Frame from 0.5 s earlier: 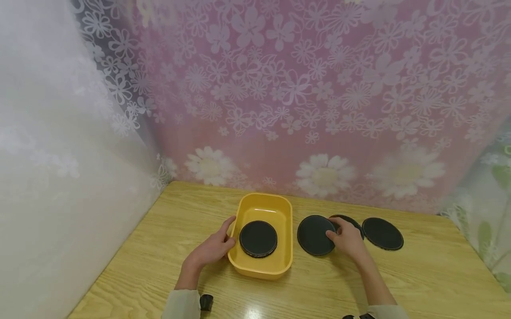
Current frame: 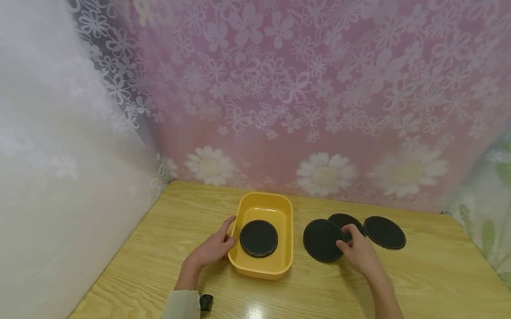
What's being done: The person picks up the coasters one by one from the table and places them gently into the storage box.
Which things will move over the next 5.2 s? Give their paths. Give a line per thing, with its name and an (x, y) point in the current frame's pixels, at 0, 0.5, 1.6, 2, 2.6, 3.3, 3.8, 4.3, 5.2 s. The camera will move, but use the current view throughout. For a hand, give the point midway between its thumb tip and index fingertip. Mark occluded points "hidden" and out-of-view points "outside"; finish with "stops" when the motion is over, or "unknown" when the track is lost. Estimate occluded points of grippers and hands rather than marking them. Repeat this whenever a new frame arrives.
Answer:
round black coaster: (324, 240) (329, 243) (335, 230) (331, 227) (326, 226) (312, 225) (305, 226) (286, 228) (257, 234)
right hand: (343, 236) (351, 242) (357, 233) (355, 229) (349, 228) (336, 227) (328, 228) (306, 227) (274, 224)

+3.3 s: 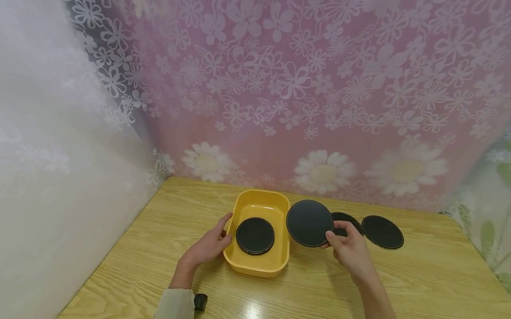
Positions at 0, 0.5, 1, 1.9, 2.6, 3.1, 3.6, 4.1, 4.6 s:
round black coaster: (310, 223) (302, 224) (283, 226) (253, 232) (254, 233) stops
right hand: (333, 226) (326, 226) (303, 225) (271, 222) (274, 225) (273, 228) (272, 228) (272, 227) (280, 219)

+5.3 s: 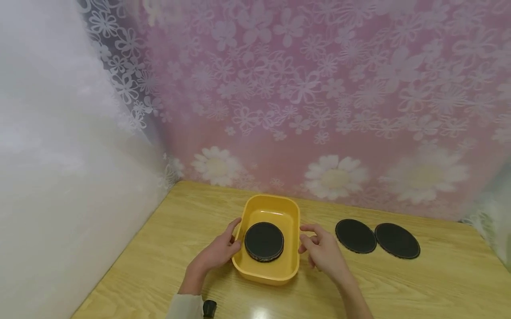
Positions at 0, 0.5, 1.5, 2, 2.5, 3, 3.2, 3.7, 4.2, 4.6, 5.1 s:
right hand: (304, 232) (305, 235) (317, 236) (322, 235) (342, 233) (366, 230) (363, 226) (369, 228) (367, 233) (368, 238) (366, 225)

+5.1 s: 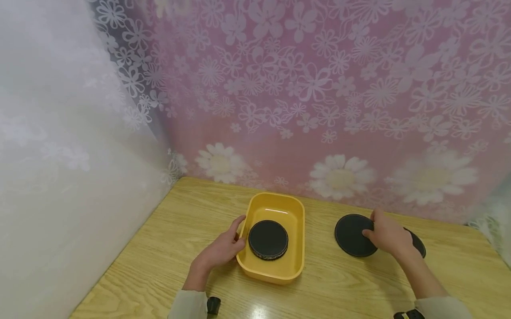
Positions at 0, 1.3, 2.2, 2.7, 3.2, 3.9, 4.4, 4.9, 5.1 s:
round black coaster: (356, 236) (346, 234) (305, 228) (286, 227) (269, 234) (268, 237) stops
right hand: (372, 226) (364, 226) (328, 222) (307, 221) (289, 224) (289, 235) stops

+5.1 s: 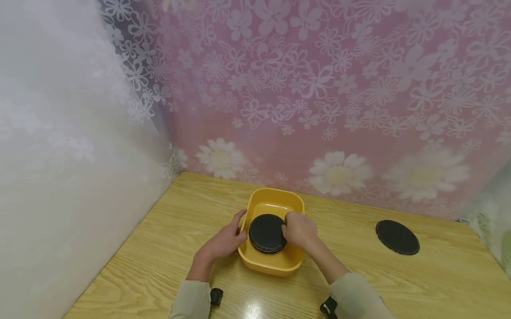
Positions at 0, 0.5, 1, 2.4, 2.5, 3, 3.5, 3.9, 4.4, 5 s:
right hand: (290, 230) (287, 225) (304, 227) (339, 223) (343, 222) (351, 223) (350, 224) (355, 220) (397, 220) (400, 235)

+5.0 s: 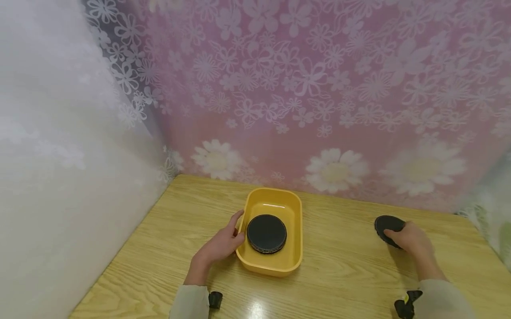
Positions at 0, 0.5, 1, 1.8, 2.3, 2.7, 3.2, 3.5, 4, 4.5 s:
round black coaster: (395, 232) (395, 232) (396, 232) (391, 222) (392, 225) (381, 224) (361, 221) (350, 220) (319, 221) (295, 221)
right hand: (398, 230) (407, 230) (406, 232) (408, 220) (409, 220) (403, 221) (383, 219) (372, 217) (340, 215) (314, 215)

